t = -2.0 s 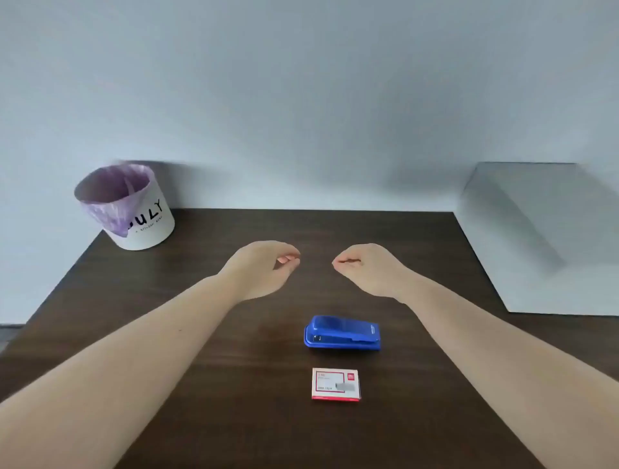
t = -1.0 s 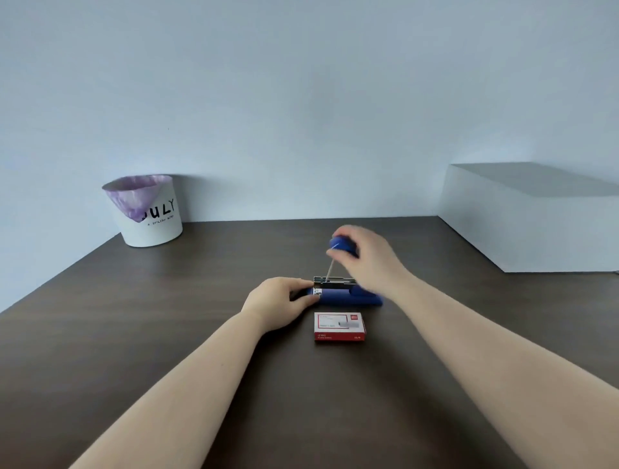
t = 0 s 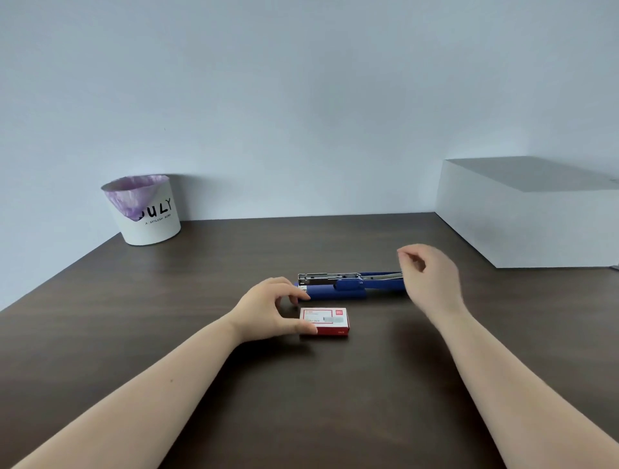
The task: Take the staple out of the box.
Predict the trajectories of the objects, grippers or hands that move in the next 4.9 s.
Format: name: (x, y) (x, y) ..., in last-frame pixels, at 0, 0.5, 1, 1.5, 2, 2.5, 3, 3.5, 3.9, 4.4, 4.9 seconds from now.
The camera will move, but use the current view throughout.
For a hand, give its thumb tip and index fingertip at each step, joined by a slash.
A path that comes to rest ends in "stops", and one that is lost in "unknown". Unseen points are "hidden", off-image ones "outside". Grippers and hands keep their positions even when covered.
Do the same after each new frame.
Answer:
red and white staple box: (324, 321) (329, 293) (321, 284) (320, 283) (317, 280) (320, 288) (318, 289) (309, 275) (316, 282) (320, 290) (328, 313)
silver strip of staples: hidden hidden hidden hidden hidden hidden hidden (358, 283) (355, 274) (349, 276) (370, 265)
left hand: (317, 330)/(313, 300) (325, 310)/(320, 288) (317, 300)/(311, 280) (314, 294)/(307, 272) (309, 287)/(305, 263) (314, 298)/(313, 274) (311, 301)/(309, 277) (300, 287)/(295, 264) (309, 294)/(303, 272) (316, 307)/(311, 285) (321, 325)/(316, 293)
right hand: (407, 255)/(399, 255) (345, 284)/(336, 285) (351, 285)/(336, 271) (355, 283)/(348, 280) (353, 282)/(345, 271) (339, 300)/(341, 301) (340, 301)/(347, 299) (355, 275)/(347, 273) (346, 279)/(341, 272) (345, 284)/(340, 275) (371, 269)/(363, 256)

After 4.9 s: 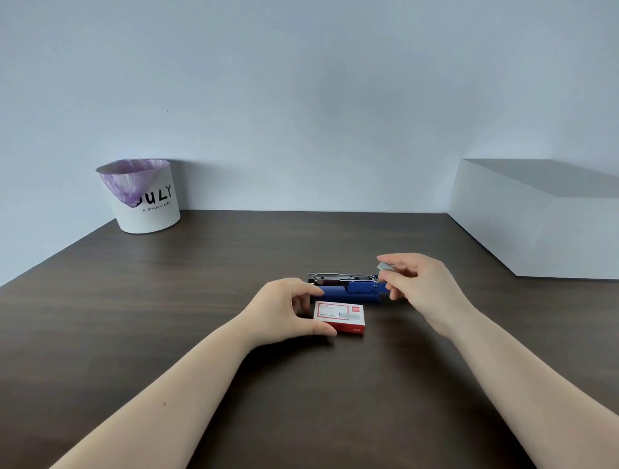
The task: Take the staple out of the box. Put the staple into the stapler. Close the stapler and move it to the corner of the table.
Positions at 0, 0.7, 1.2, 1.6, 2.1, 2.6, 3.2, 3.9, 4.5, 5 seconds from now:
blue stapler: (356, 287) (342, 287) (338, 288) (338, 287) (336, 289) (349, 289) (352, 289) (340, 284) (361, 261) (424, 228)
silver strip of staples: (386, 267) (347, 274) (340, 277) (358, 277) (332, 278) hidden hidden hidden hidden hidden
left hand: (333, 331)/(327, 295) (312, 295)/(308, 269) (310, 293)/(314, 276) (310, 294)/(312, 278) (310, 294)/(314, 278) (311, 295)/(314, 278) (309, 295)/(310, 277) (309, 293)/(309, 276) (316, 247)/(311, 256) (360, 230)/(354, 239)
right hand: (387, 272)/(378, 257) (346, 274)/(344, 271) (338, 276)/(336, 272) (361, 271)/(362, 278) (339, 275)/(326, 279) (371, 285)/(370, 263) (386, 263)/(376, 238) (348, 285)/(344, 269) (373, 265)/(369, 256) (431, 233)/(436, 234)

